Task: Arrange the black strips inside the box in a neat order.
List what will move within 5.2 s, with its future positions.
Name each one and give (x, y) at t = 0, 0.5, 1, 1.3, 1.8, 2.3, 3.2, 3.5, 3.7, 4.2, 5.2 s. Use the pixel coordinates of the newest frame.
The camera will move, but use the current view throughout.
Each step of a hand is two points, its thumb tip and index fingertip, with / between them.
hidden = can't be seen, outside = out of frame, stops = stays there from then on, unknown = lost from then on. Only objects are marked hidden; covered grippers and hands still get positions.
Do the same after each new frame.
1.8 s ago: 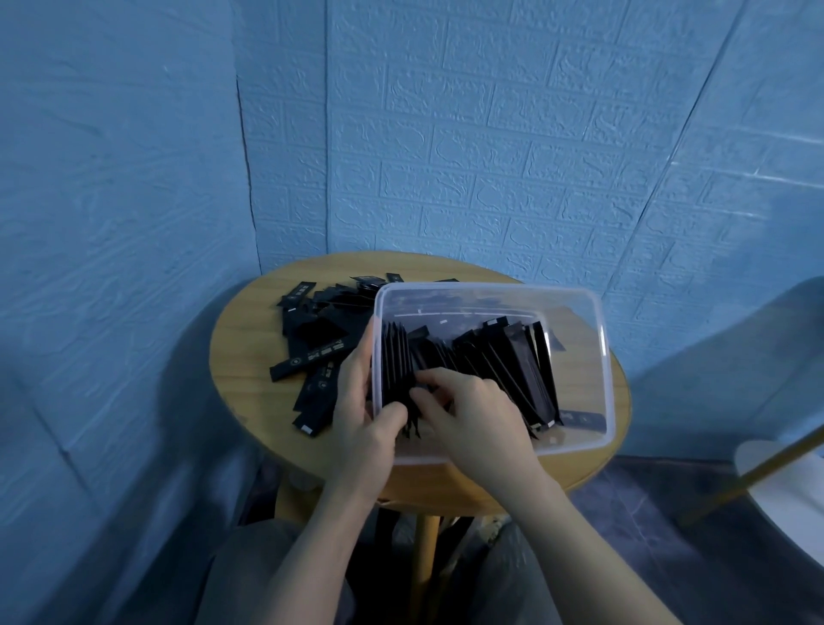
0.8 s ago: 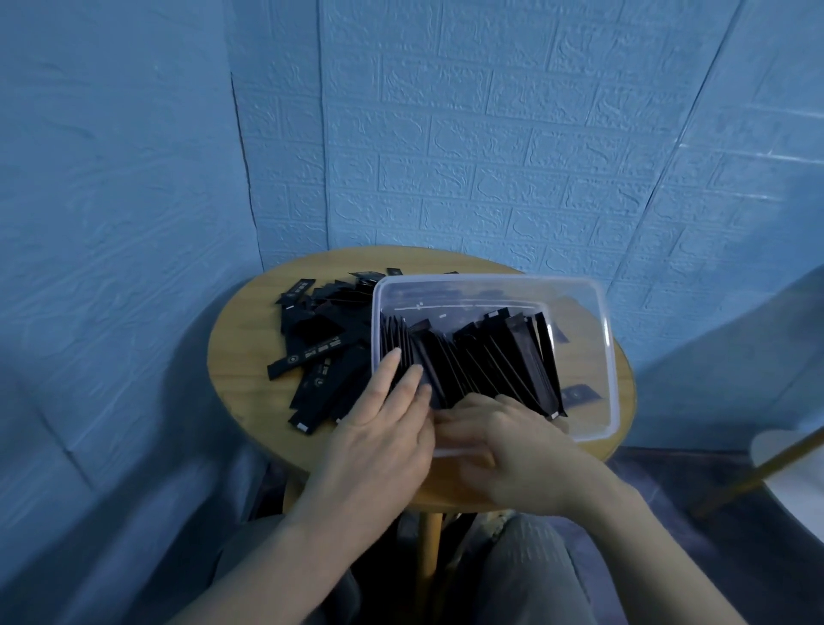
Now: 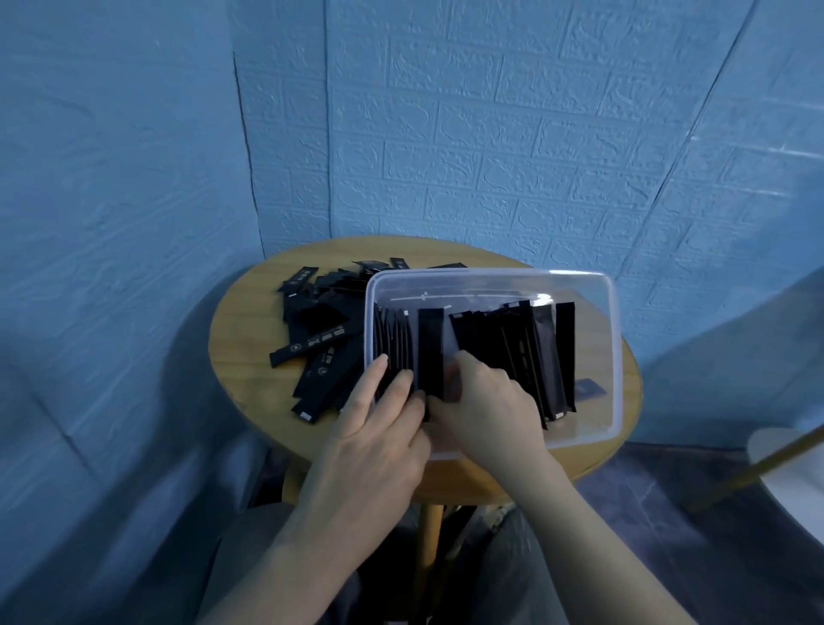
row of black strips: (393, 353) (397, 355) (397, 358) (396, 359) (411, 360) (405, 362) (394, 364) (395, 362) (395, 364) (399, 368) (410, 369)
small bunch of black strips: (472, 350) (451, 355) (465, 371) (459, 363) (437, 360) hidden hidden hidden hidden hidden hidden
small bunch of black strips: (502, 354) (502, 354) (505, 352) (496, 351) (487, 352) (480, 351) (475, 359) (457, 368) (457, 369) (464, 370) (463, 372)
left hand: (404, 435)/(398, 438) (409, 446)/(409, 436) (407, 444)/(413, 429) (409, 448)/(412, 438) (418, 442)/(429, 413) (413, 471)/(411, 442) (425, 457)/(416, 458) (422, 457)/(416, 454) (421, 456)/(420, 438) (411, 481)/(421, 455) (422, 466)/(435, 442)
right hand: (424, 387)/(443, 378) (444, 390)/(416, 372) (464, 389)/(500, 351) (458, 379)/(481, 377) (446, 375)/(438, 355) (458, 377)/(441, 365) (464, 381)/(496, 388) (433, 376)/(451, 370) (440, 373)/(456, 378) (458, 366)/(459, 377) (463, 370)/(456, 344)

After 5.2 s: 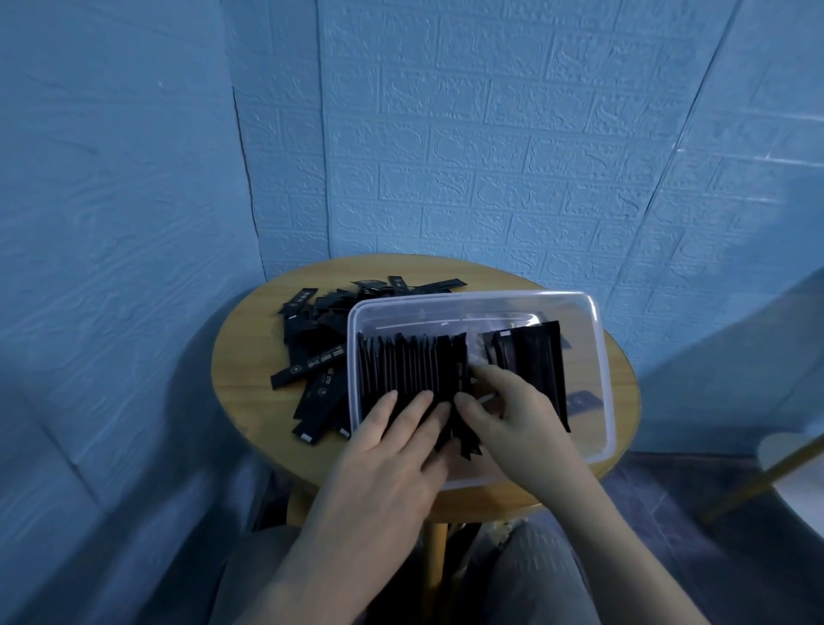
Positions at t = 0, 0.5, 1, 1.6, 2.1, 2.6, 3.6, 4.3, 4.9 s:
bunch of black strips: (532, 372) (532, 372) (532, 372) (513, 388) (489, 392) (499, 392) (506, 390) (497, 395) (509, 403)
left hand: (419, 485)/(432, 459) (414, 484)/(435, 450) (438, 491)/(458, 459) (452, 486)/(454, 489) (450, 487)/(451, 490) (451, 487)/(453, 490) (450, 490)/(454, 494) (447, 490)/(448, 501) (457, 489)/(470, 476)
right hand: (457, 387)/(450, 362) (458, 374)/(464, 355) (481, 400)/(454, 370) (498, 395)/(544, 350) (464, 394)/(497, 395) (476, 386)/(490, 399) (488, 376)/(485, 370) (470, 387)/(483, 373) (477, 388)/(479, 391)

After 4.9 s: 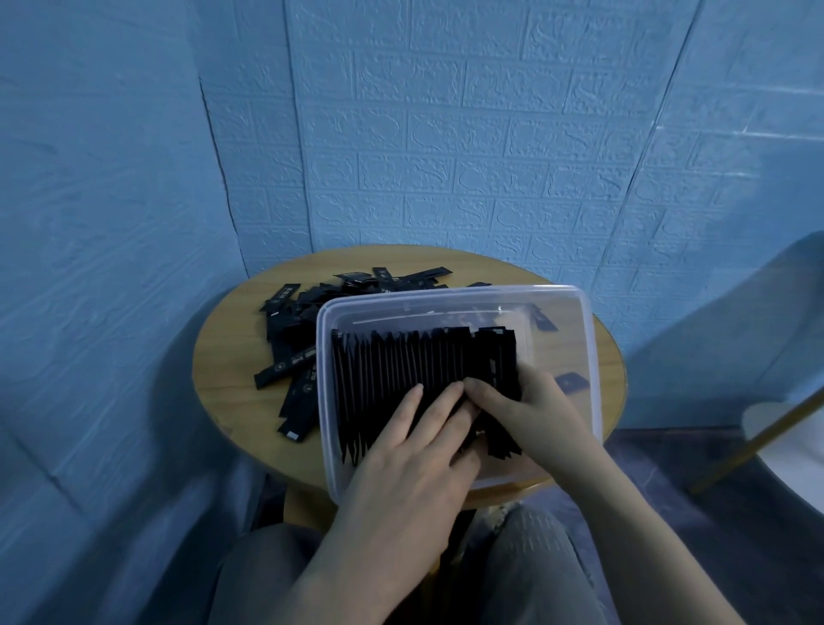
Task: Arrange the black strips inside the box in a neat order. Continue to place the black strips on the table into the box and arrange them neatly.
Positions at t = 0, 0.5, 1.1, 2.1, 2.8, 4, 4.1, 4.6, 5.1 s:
clear plastic box: (458, 390) (454, 389) (450, 390) (447, 392) (382, 368) (282, 344) (282, 344) (285, 350) (336, 357)
row of black strips: (400, 390) (403, 390) (408, 391) (399, 392) (335, 367) (246, 359) (247, 360) (249, 362) (298, 369)
bunch of black strips: (493, 389) (498, 384) (488, 385) (465, 379) hidden hidden hidden hidden hidden
handful of black strips: (297, 335) (297, 335) (297, 335) (297, 335) hidden (458, 343) (458, 342) (464, 311) (495, 310)
left hand: (446, 478)/(460, 464) (445, 480)/(451, 480) (440, 480)/(465, 448) (471, 472)/(472, 466) (405, 451)/(420, 425) (284, 451)/(337, 398) (287, 450)/(339, 398) (288, 455)/(341, 401) (341, 460)/(388, 415)
right hand: (463, 376)/(465, 379) (474, 379)/(474, 362) (473, 390)/(473, 355) (499, 381)/(462, 355) (448, 368)/(423, 331) (428, 369)/(450, 316) (434, 360)/(452, 311) (464, 329)/(473, 297) (488, 333)/(492, 318)

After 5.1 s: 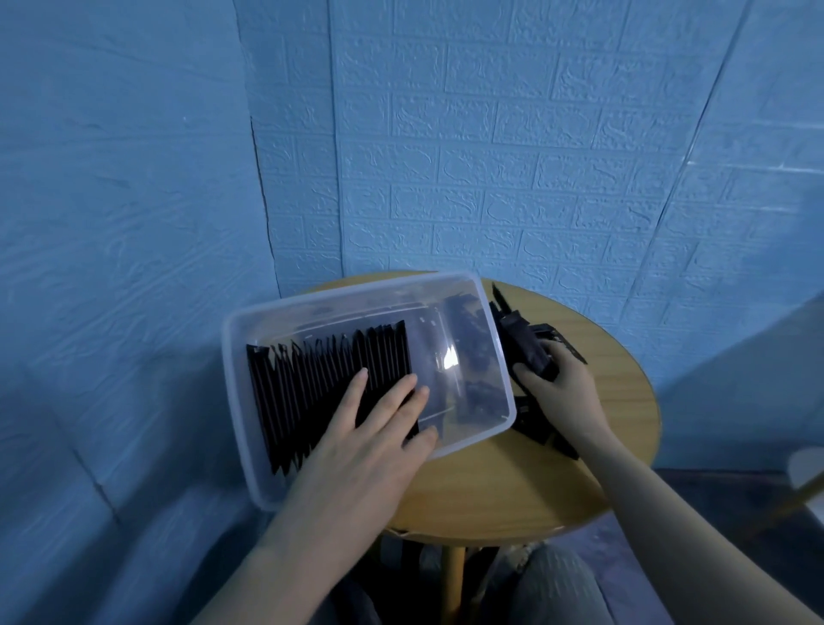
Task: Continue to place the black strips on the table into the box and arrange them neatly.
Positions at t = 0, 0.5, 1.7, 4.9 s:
clear plastic box: (368, 383) (334, 384) (386, 391) (440, 414)
row of black strips: (332, 393) (302, 399) (351, 400) (401, 420)
handful of black strips: (525, 343) (498, 383) (578, 357) hidden
left hand: (369, 486)/(417, 443) (337, 491)/(388, 438) (388, 498)/(434, 455) (470, 466)/(474, 490)
right hand: (516, 364)/(521, 349) (480, 437)/(497, 356) (527, 380)/(553, 355) unknown

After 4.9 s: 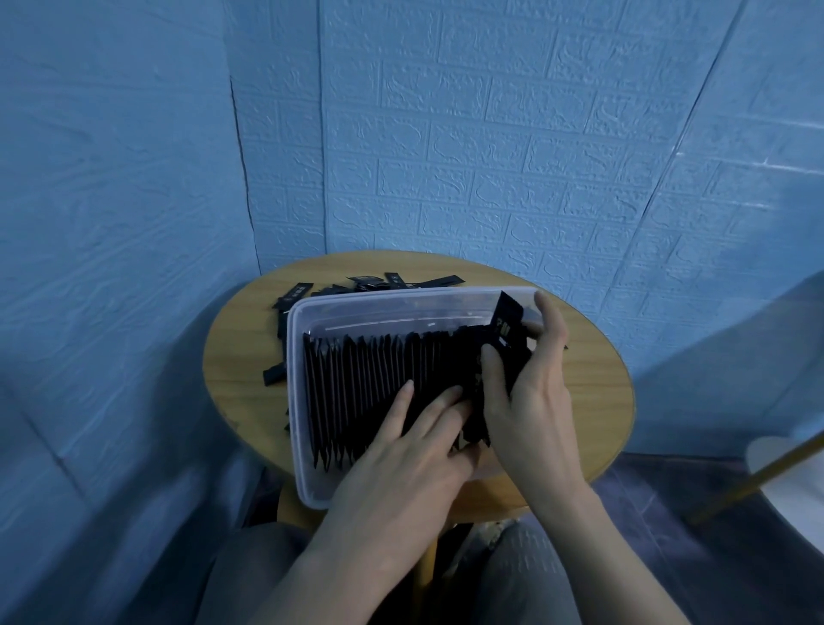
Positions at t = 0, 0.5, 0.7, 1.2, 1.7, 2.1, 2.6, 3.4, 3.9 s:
handful of black strips: hidden hidden (485, 376) (485, 377) (507, 373) (506, 374) (501, 375) (495, 378) (493, 379)

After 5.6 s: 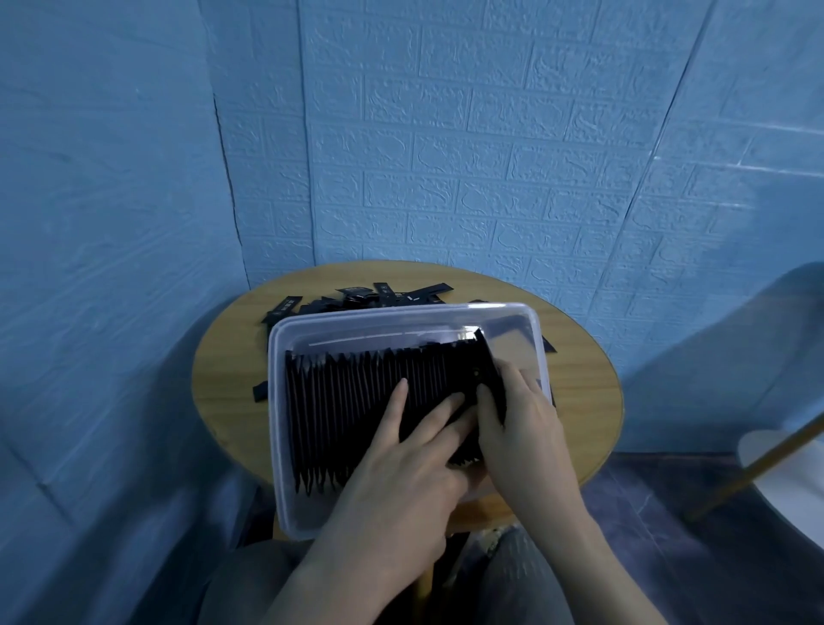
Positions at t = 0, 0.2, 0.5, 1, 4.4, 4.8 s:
clear plastic box: (411, 415) hidden hidden hidden (405, 420) (388, 413)

